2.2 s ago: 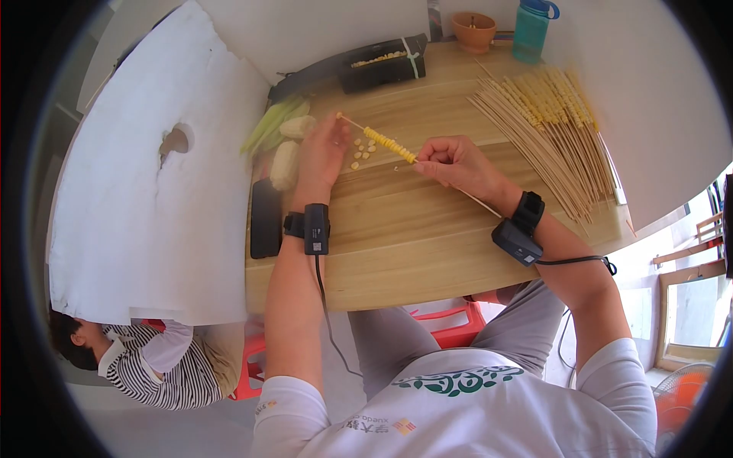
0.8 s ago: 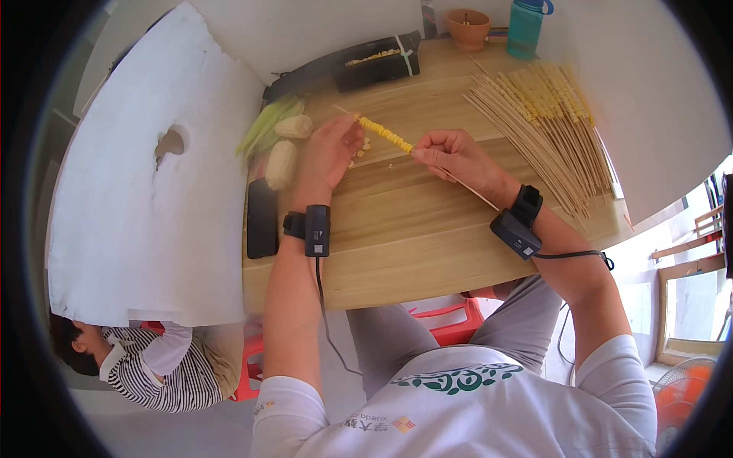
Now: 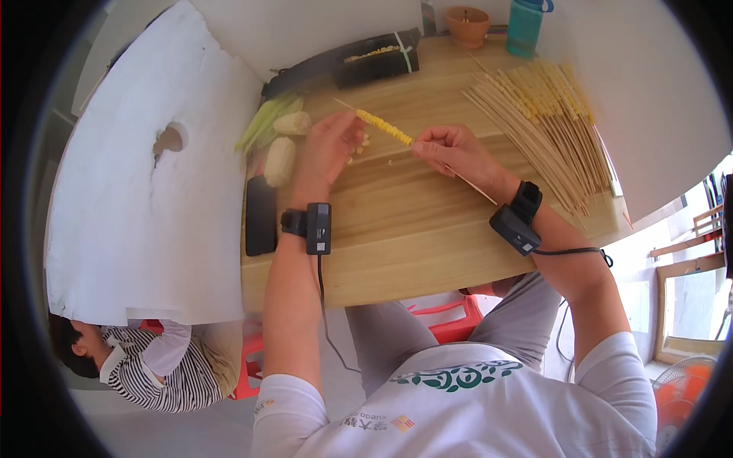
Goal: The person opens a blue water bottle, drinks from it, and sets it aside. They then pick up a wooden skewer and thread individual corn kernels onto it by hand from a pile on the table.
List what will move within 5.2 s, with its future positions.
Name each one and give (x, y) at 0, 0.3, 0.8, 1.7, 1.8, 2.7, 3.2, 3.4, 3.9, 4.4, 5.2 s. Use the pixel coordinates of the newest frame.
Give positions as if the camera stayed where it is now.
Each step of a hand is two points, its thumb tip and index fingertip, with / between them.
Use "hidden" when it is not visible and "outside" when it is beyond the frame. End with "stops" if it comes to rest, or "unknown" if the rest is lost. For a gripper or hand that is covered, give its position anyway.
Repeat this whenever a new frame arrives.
wooden skewer with corn kernels: (407, 141) (410, 142) (409, 148) (416, 149) (417, 149) (407, 158) stops
left hand: (348, 113)/(355, 113) (328, 118)/(331, 116) (349, 134)/(348, 129) (342, 130)/(340, 126) (339, 132)/(337, 128) (338, 126)/(339, 118) stops
right hand: (416, 147)/(417, 157) (417, 148)/(419, 156) (413, 155)/(418, 162) (426, 158)/(430, 160) (424, 159)/(428, 160) (418, 168)/(419, 165) stops

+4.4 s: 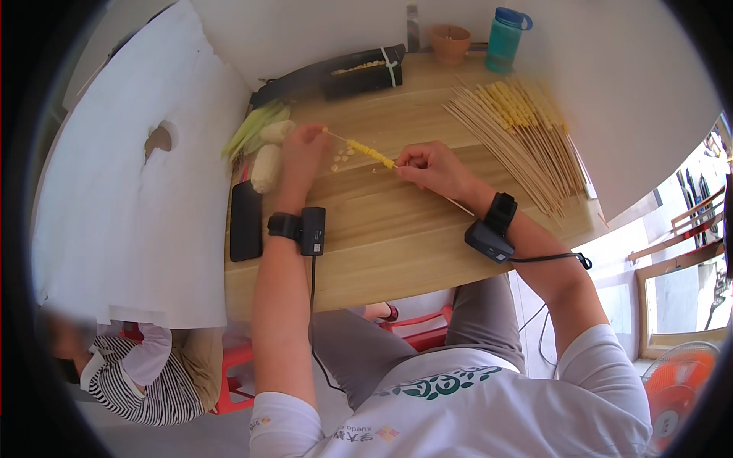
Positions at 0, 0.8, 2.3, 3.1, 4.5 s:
yellow corn kernel: (325, 129) (329, 134) (348, 133) (351, 130) hidden
left hand: (322, 135)/(322, 129) (324, 138)/(324, 131) (347, 141)/(349, 131) (345, 132)/(351, 127) (325, 132)/(323, 128)

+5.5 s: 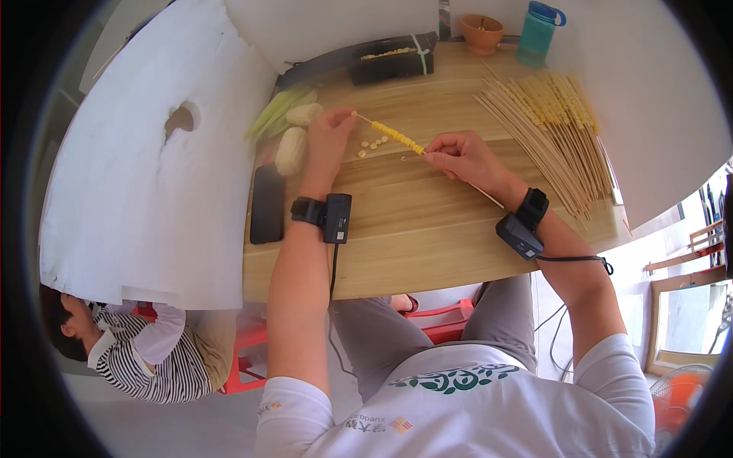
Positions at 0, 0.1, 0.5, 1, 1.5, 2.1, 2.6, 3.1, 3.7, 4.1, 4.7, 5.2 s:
yellow corn kernel: (354, 113) (353, 113) (354, 113) (354, 113) (355, 115) (356, 118) (358, 118) (360, 117) (363, 117) (379, 119) (376, 102) (372, 102)
left hand: (352, 118)/(352, 111) (353, 118)/(353, 111) (353, 119)/(353, 111) (352, 119)/(353, 112) (352, 120)/(353, 112) (352, 121)/(350, 115) (354, 122)/(353, 117) (356, 122)/(355, 115) (358, 122)/(359, 114) (373, 125)/(379, 116) (361, 105)/(363, 104) (362, 101)/(372, 106)

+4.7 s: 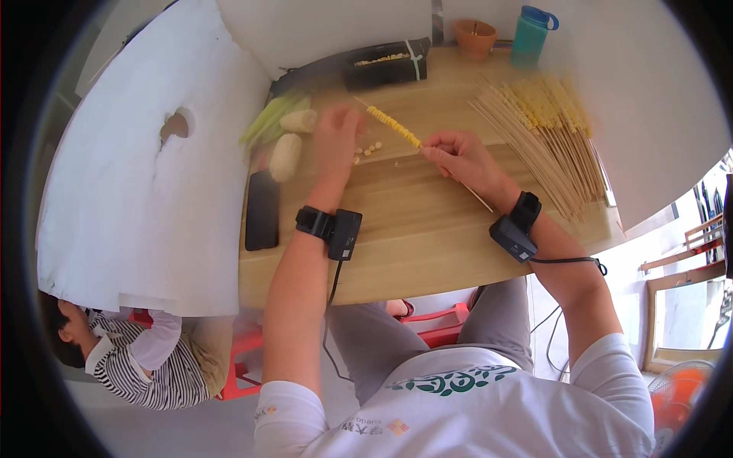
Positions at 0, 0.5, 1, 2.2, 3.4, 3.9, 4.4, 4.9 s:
wooden skewer with corn kernels: (416, 142) (414, 145) (415, 145) (413, 148) (413, 154) stops
left hand: (355, 111)/(357, 110) (356, 108)/(366, 112) (359, 110)/(363, 109) (355, 112)/(362, 112) (335, 121)/(332, 119) (344, 125)/(343, 117) stops

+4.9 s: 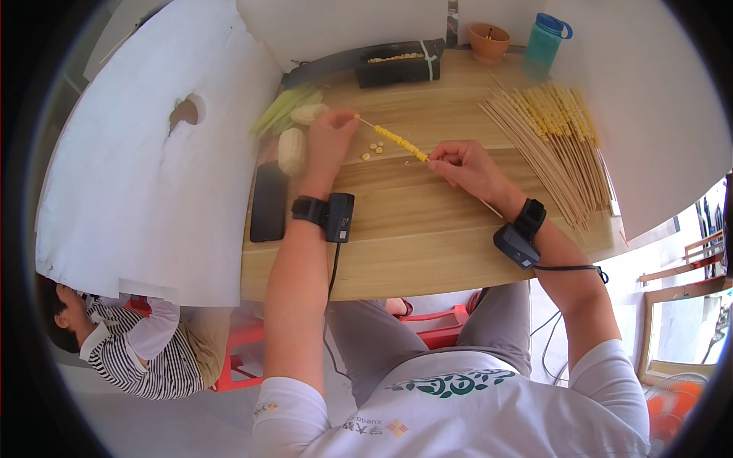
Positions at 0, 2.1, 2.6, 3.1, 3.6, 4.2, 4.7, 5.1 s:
wooden skewer with corn kernels: (423, 157) (424, 155) (425, 155) (425, 155) (431, 155) (435, 141) (429, 150) (427, 151)
yellow corn kernel: (356, 116) (381, 125) (381, 124) hidden hidden hidden hidden hidden
left hand: (355, 121)/(353, 114) (380, 130)/(379, 122) (380, 130)/(381, 122) (366, 127)/(371, 113) (361, 128)/(359, 128) (368, 141)/(364, 139) (353, 121)/(353, 114) (351, 121)/(351, 115)
right hand: (432, 166)/(433, 169) (434, 163)/(433, 169) (434, 163)/(433, 169) (433, 163)/(433, 165) (438, 164)/(442, 171) (439, 153)/(445, 157) (435, 162)/(439, 163) (435, 162)/(439, 165)

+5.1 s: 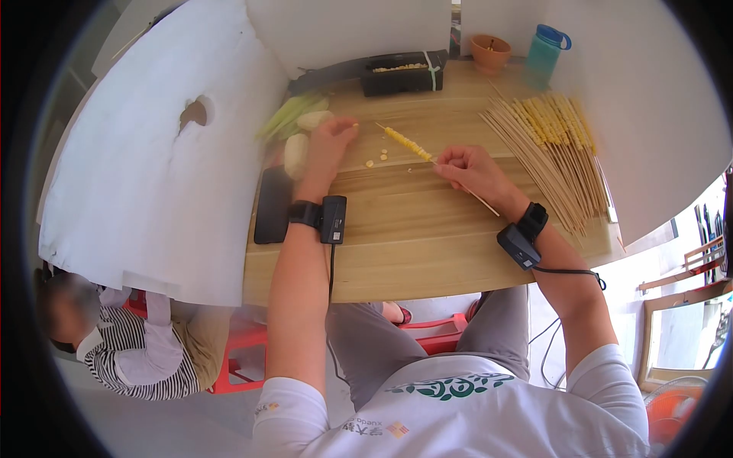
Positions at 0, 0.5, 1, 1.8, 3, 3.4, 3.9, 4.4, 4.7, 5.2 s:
yellow corn kernel: (355, 125) (355, 122) (356, 122) (357, 124) (362, 126) (361, 125) (359, 125) (361, 128) (372, 129) (376, 130)
left hand: (356, 128)/(356, 122) (353, 124)/(355, 118) (354, 127)/(357, 119) (354, 129)/(355, 121) (358, 130)/(359, 123) (358, 129)/(358, 123) (355, 129)/(355, 125) (357, 131)/(356, 126) (364, 134)/(367, 128) (371, 131)/(372, 128)

